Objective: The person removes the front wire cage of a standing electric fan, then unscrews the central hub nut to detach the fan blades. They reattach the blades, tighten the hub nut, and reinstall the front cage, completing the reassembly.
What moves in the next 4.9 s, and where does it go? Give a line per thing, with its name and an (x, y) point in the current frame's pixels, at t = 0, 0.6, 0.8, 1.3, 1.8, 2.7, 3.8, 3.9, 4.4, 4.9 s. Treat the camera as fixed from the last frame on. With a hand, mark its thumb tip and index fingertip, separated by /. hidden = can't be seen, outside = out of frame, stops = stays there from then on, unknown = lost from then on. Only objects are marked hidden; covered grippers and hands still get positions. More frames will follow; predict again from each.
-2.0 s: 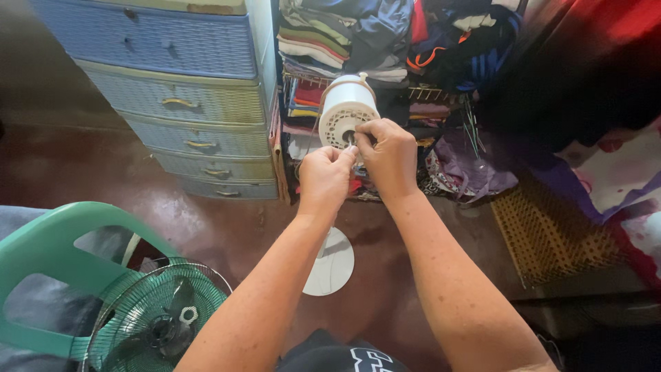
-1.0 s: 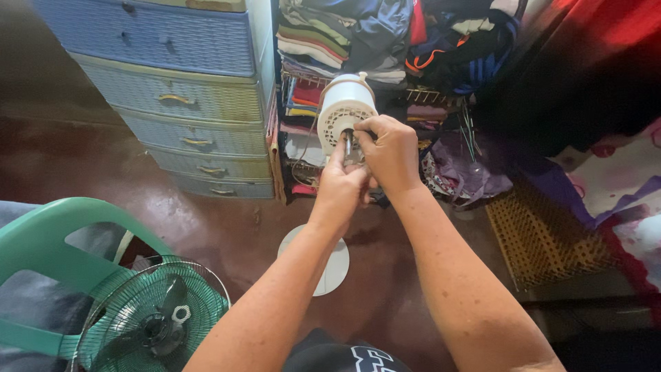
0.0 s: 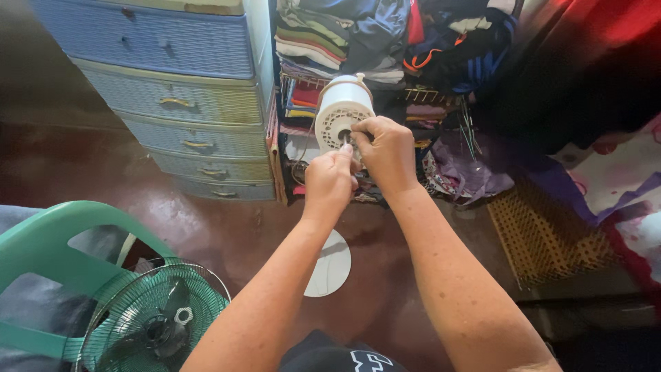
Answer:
left hand: (348, 145)/(357, 168) (352, 153)/(343, 163) (351, 151)/(346, 159) (351, 155)/(342, 156) (352, 159)/(342, 151) (349, 147)/(350, 160) (360, 151)/(349, 159) (357, 148)/(348, 162) (356, 149)/(354, 166) (353, 151)/(349, 165)
right hand: (354, 133)/(356, 127) (355, 132)/(356, 126) (354, 134)/(357, 127) (355, 134)/(357, 127) (355, 133)/(358, 127) (358, 134)/(360, 128) (364, 142)/(363, 130) (365, 141)/(364, 124) (361, 140)/(358, 114) (362, 141)/(362, 131)

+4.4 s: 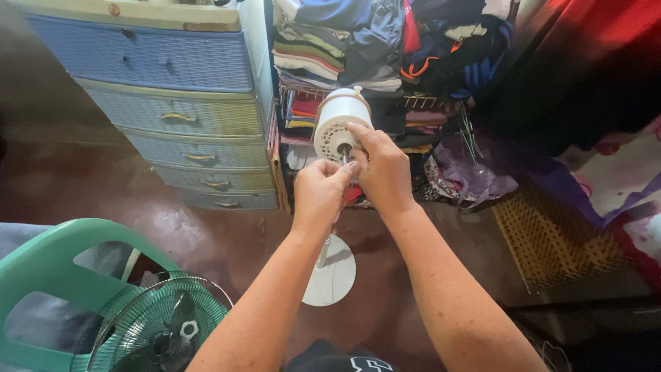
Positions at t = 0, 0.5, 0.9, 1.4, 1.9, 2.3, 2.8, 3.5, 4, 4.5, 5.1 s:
left hand: (351, 159)/(350, 175) (347, 160)/(344, 174) (347, 163)/(345, 172) (340, 163)/(343, 172) (337, 159)/(340, 166) (344, 167)/(338, 168) (327, 148)/(320, 129) (351, 158)/(352, 176) (351, 168)/(337, 180) (352, 165)/(345, 179) (348, 164)/(343, 175)
right hand: (355, 150)/(351, 125) (357, 150)/(356, 140) (352, 154)/(349, 142) (350, 154)/(346, 149) (349, 152)/(345, 148) (349, 150)/(345, 149) (369, 152)/(365, 145) (356, 159)/(353, 150) (352, 159)/(347, 151) stops

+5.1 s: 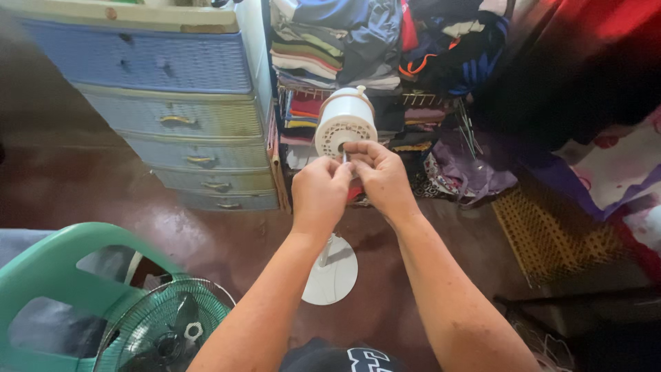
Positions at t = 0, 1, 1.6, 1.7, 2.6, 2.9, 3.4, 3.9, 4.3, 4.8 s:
left hand: (347, 164)/(342, 176) (347, 164)/(342, 170) (343, 173)/(336, 169) (345, 173)/(337, 170) (347, 168)/(343, 165) (342, 169)/(335, 161) (338, 158)/(338, 151) (328, 157)/(327, 152) (328, 159)/(333, 154) (311, 164)/(321, 159)

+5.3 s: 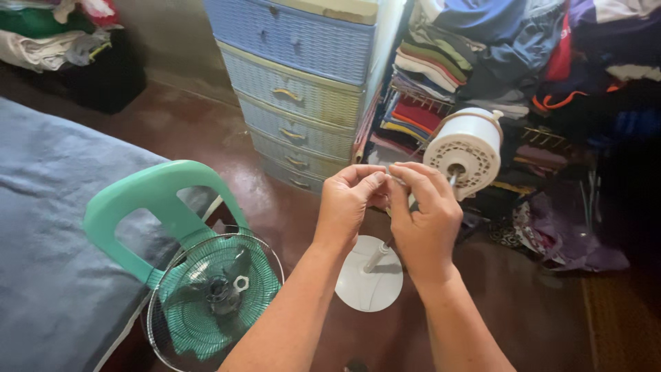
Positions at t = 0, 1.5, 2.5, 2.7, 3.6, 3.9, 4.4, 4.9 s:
left hand: (380, 173)/(386, 170) (240, 177)/(245, 175) (171, 215)/(178, 213) (167, 222)/(171, 219) (161, 239)/(166, 236) (173, 249)/(178, 245) (184, 267)/(193, 263) (196, 274)/(204, 269)
right hand: (393, 181)/(397, 169) (263, 177)/(259, 174) (206, 209)/(204, 209) (197, 217)/(196, 217) (187, 231)/(187, 231) (193, 242)/(194, 241) (212, 259)/(214, 258) (221, 272)/(223, 271)

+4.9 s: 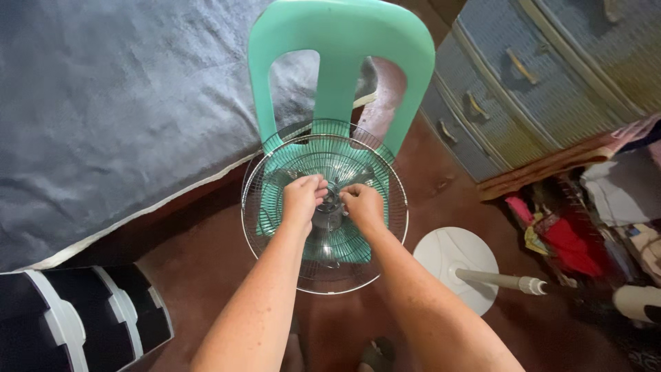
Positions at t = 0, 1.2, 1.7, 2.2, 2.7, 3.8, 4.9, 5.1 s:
left hand: (315, 178)/(322, 176) (315, 193)/(318, 190) (314, 194)/(317, 192) (311, 194)/(315, 192) (310, 192)/(315, 188) (326, 173)/(335, 163) (387, 177)/(394, 163) (400, 177)/(409, 165)
right hand: (341, 194)/(341, 193) (335, 197)/(337, 188) (332, 192)/(336, 190) (333, 192)/(336, 190) (333, 186)/(336, 182) (360, 164)/(366, 162) (410, 163)/(419, 156) (417, 164)/(429, 157)

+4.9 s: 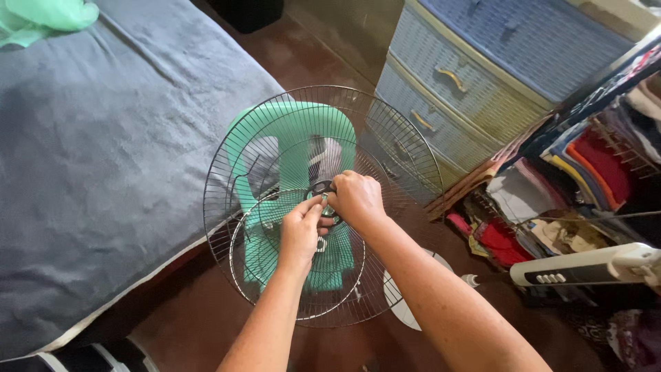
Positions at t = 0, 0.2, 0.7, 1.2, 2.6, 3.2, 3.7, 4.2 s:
left hand: (318, 205)/(324, 196) (324, 204)/(331, 196) (339, 207)/(347, 199) (367, 209)/(377, 202) (446, 218)/(447, 203) (508, 208)/(500, 189) (539, 200)/(530, 182) (551, 188)/(542, 170)
right hand: (332, 195)/(337, 189) (335, 195)/(342, 190) (346, 199)/(353, 192) (372, 197)/(377, 191) (452, 204)/(462, 200) (516, 192)/(522, 191) (549, 186)/(557, 187) (562, 174)/(570, 174)

